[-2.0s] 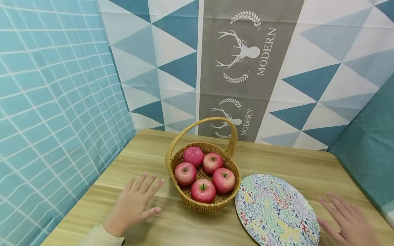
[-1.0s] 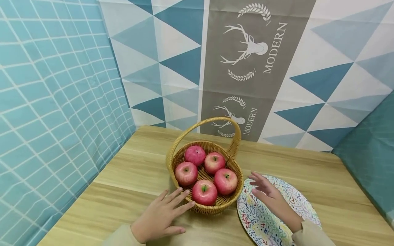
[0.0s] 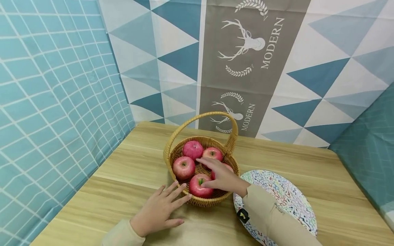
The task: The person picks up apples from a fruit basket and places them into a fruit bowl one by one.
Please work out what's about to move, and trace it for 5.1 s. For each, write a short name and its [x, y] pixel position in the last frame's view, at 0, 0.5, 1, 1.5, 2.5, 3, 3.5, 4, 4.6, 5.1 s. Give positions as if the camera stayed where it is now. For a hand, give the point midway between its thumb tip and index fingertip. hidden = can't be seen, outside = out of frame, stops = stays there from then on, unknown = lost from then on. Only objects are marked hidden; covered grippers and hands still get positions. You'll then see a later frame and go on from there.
red apple: [201, 186] [201, 186] [201, 186] [200, 187] [200, 181] [220, 178] [237, 178] [248, 181] [261, 179] [277, 175]
right hand: [195, 174] [191, 183] [194, 186] [194, 189] [194, 182] [213, 180] [230, 182] [240, 184] [256, 183] [271, 177]

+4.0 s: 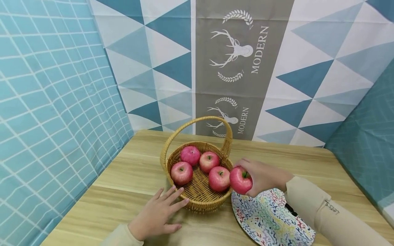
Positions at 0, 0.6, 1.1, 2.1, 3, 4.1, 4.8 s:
red apple: [242, 180] [254, 177] [270, 173] [275, 177] [274, 183] stops
right hand: [235, 184] [250, 182] [266, 176] [270, 180] [269, 179] [229, 167] [211, 169]

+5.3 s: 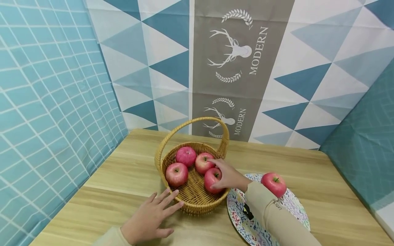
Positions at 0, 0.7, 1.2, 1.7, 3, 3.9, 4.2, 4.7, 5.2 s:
red apple: [214, 180] [213, 182] [211, 180] [213, 176] [246, 171] [269, 180] [278, 186] [287, 188] [292, 190]
right hand: [205, 174] [210, 182] [207, 180] [208, 176] [242, 172] [266, 182] [275, 187] [284, 188] [293, 189]

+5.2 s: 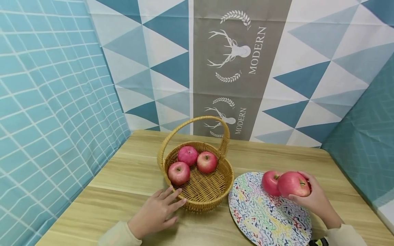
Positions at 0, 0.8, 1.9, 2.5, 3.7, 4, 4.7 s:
red apple: [294, 187] [288, 181] [294, 203] [291, 206] [292, 211] stops
right hand: [294, 186] [290, 180] [293, 202] [289, 204] [288, 181] [276, 184] [251, 185]

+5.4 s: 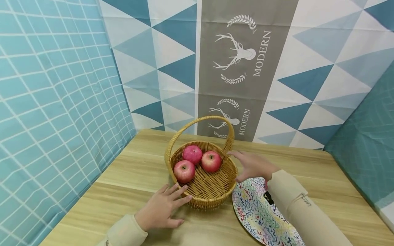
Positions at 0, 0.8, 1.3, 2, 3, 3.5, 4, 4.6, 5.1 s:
red and yellow apple: [211, 162] [211, 162] [211, 162] [208, 164] [212, 158] [224, 162] [225, 169] [246, 177] [268, 186]
right hand: [228, 167] [207, 149] unknown

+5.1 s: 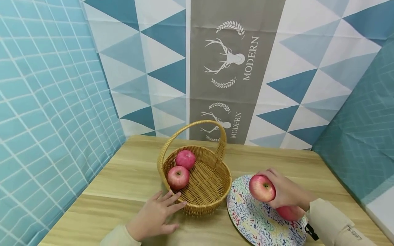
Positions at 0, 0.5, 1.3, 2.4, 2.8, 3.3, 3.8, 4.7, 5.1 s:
red and yellow apple: [262, 188] [251, 181] [244, 180] stops
right hand: [259, 193] [249, 184] [241, 183] [233, 164] [221, 167] [215, 162] [214, 156] [183, 155] [171, 168]

